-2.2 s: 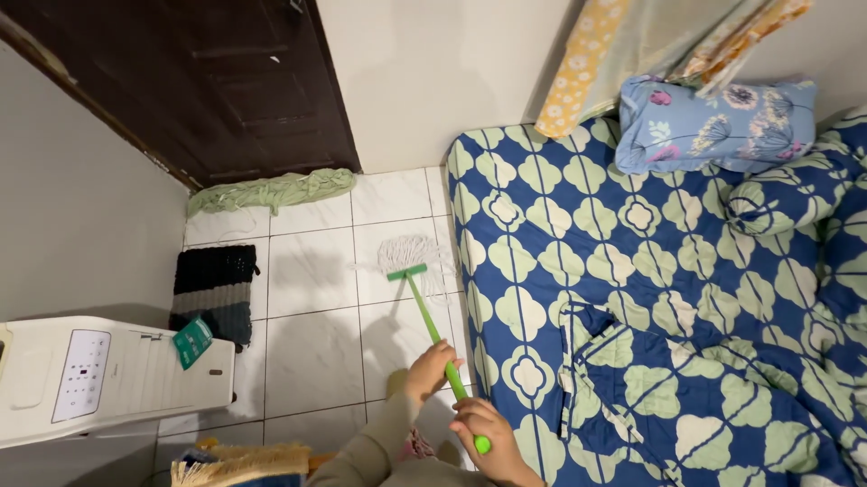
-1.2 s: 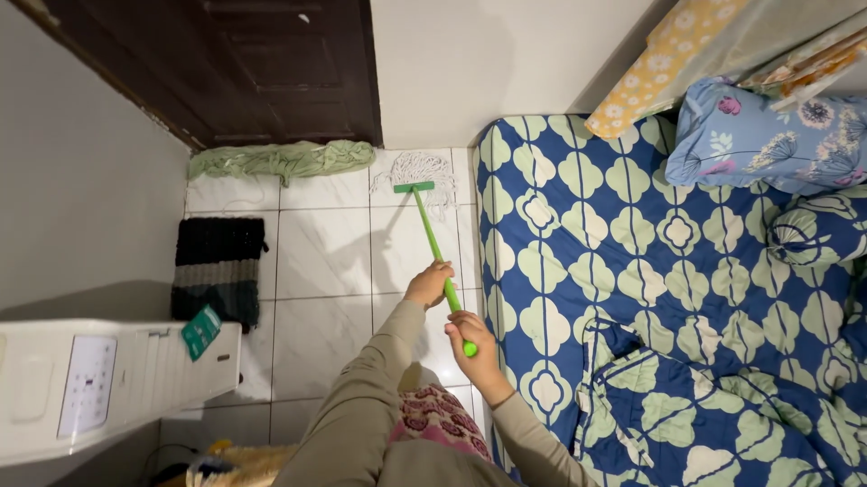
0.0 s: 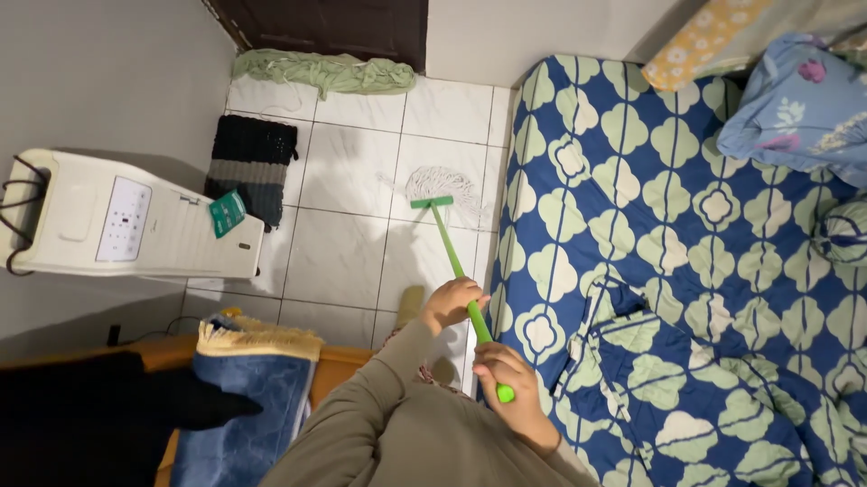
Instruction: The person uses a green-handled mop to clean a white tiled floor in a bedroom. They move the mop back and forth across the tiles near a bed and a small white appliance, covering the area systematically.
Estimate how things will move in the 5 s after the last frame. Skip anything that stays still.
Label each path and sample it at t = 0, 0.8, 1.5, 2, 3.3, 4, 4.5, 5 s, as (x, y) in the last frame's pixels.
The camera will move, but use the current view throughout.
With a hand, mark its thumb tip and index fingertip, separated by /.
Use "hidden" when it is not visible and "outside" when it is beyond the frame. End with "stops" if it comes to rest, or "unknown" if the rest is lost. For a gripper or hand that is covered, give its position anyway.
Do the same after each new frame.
green-handled string mop: (454, 260) (431, 137) (458, 252) (441, 269) (418, 182) (442, 289) (379, 210) (347, 148)
left hand: (487, 300)/(467, 309) (456, 190)/(445, 186) (506, 296)/(485, 303) (487, 309)/(475, 316) (459, 228)/(448, 232) (502, 318)/(487, 325) (431, 243)/(419, 253) (392, 191)/(384, 188)
right hand: (474, 368)/(476, 374) (431, 189)/(432, 203) (507, 330)/(506, 354) (481, 375)/(486, 382) (448, 249)/(451, 264) (516, 386)/(517, 395) (417, 286)/(423, 292) (360, 204)/(364, 213)

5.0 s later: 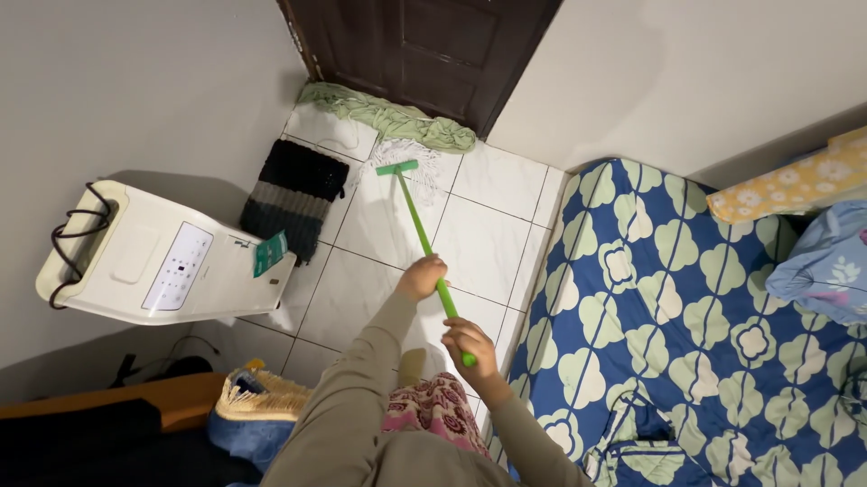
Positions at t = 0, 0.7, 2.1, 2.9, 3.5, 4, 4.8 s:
green-handled string mop: (425, 243) (470, 353) (402, 226) (484, 337) (544, 468) (509, 341) (553, 459)
left hand: (452, 285)/(443, 278) (507, 377)/(489, 382) (433, 268)/(427, 263) (518, 372)/(504, 370) outside (513, 384)/(507, 372) outside/(543, 477)
right hand: (443, 337)/(444, 345) (523, 478)/outside (424, 315)/(430, 325) (552, 459)/outside outside (517, 476)/outside outside

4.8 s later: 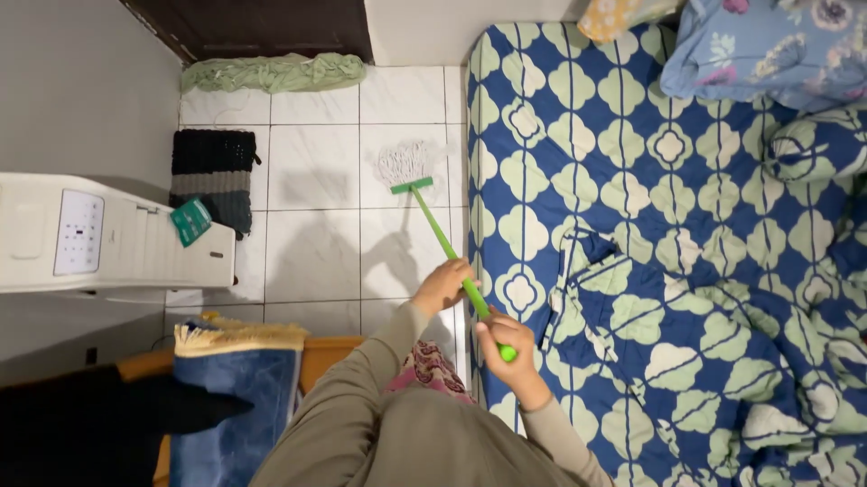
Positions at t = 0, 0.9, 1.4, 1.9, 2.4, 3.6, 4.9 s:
green-handled string mop: (444, 242) (471, 330) (444, 250) (442, 213) (490, 334) (449, 296) outside
left hand: (477, 286)/(469, 282) (508, 360)/(483, 359) (473, 289)/(458, 296) (452, 261)/(455, 255) (521, 366)/(502, 369) (480, 334)/(463, 337) outside
right hand: (479, 322)/(490, 355) (506, 434)/(518, 455) (451, 330)/(454, 345) (444, 292)/(453, 309) (532, 445)/(543, 476) (467, 396)/(474, 416) outside

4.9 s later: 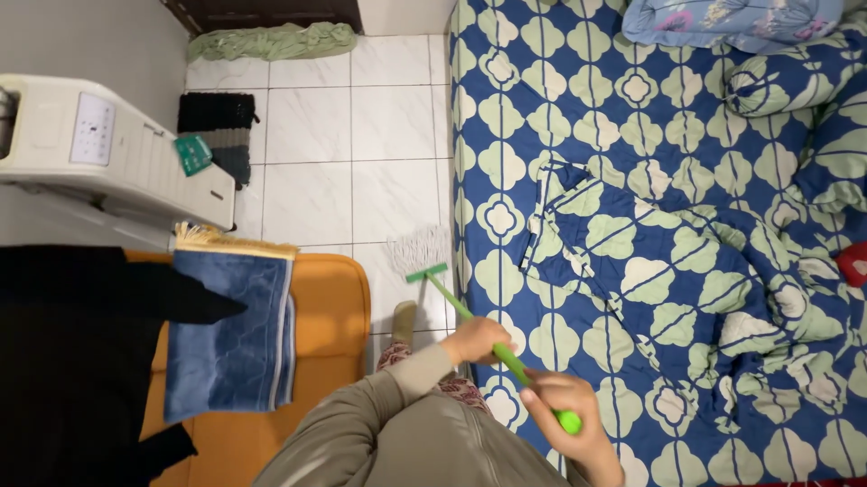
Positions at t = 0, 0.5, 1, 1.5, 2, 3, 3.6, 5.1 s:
green-handled string mop: (461, 310) (423, 302) (382, 227) (384, 202) (442, 269) (394, 260) (354, 211) (365, 261)
left hand: (517, 347)/(495, 355) (479, 335)/(462, 343) (427, 270)/(414, 279) (416, 244)/(406, 247) (468, 313)/(470, 313) (421, 307)/(427, 309) (386, 257)/(391, 250) (427, 286)/(415, 293)
right hand: (523, 390)/(545, 426) (460, 373)/(479, 397) (392, 295)/(408, 316) (389, 266)/(403, 289) (481, 350)/(498, 376) (424, 349)/(439, 365) (370, 279)/(387, 294) (423, 317)/(434, 335)

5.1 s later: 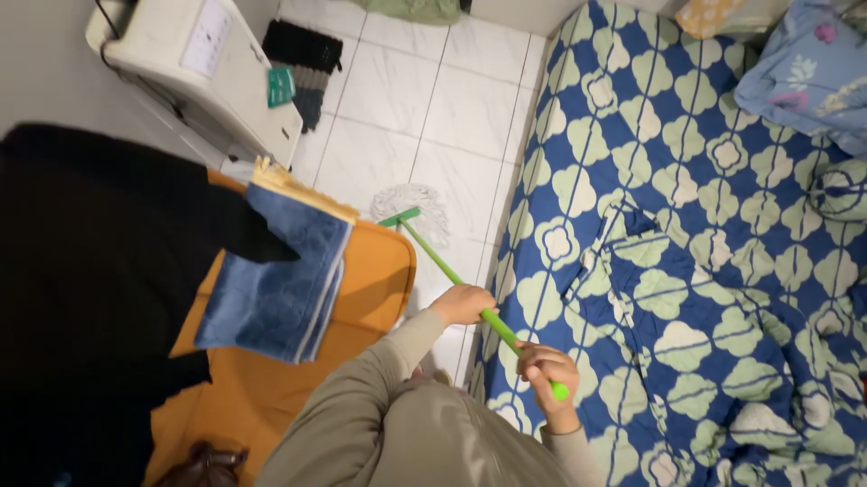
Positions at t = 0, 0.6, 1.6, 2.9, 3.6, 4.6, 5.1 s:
green-handled string mop: (452, 276) (383, 208) (522, 390) (465, 268) (533, 449) (487, 335) (494, 312)
left hand: (496, 313)/(481, 316) (411, 260)/(413, 254) (561, 433)/(533, 425) (476, 306)/(464, 303) outside/(530, 480) (492, 379)/(474, 374) (494, 351)/(487, 343)
right hand: (530, 369)/(527, 386) (423, 285)/(439, 303) outside (476, 359)/(478, 383) outside (487, 469)/(486, 482) (497, 426)/(494, 448)

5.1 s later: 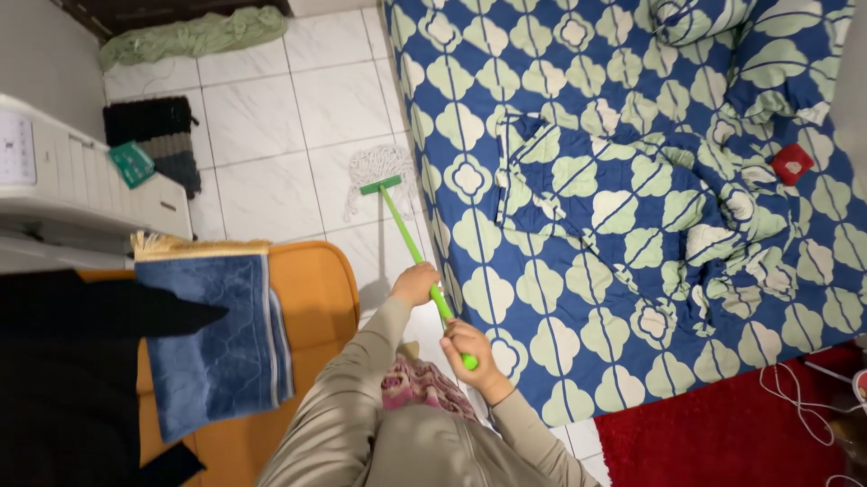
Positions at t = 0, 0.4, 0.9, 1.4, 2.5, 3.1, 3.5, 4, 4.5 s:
green-handled string mop: (413, 252) (472, 326) (511, 416) (442, 348) (482, 348) (518, 407) (460, 327) (437, 306) outside
left hand: (442, 290)/(433, 287) (516, 354)/(492, 357) (564, 446)/(537, 441) (476, 388)/(474, 389) (510, 387)/(509, 383) (559, 443)/(545, 445) (494, 359)/(480, 363) (449, 335)/(455, 333) outside
right hand: (442, 338)/(452, 359) (545, 423)/(552, 447) outside (524, 471)/(528, 480) (569, 450)/(584, 477) outside (519, 436)/(527, 457) (472, 409)/(481, 431) outside

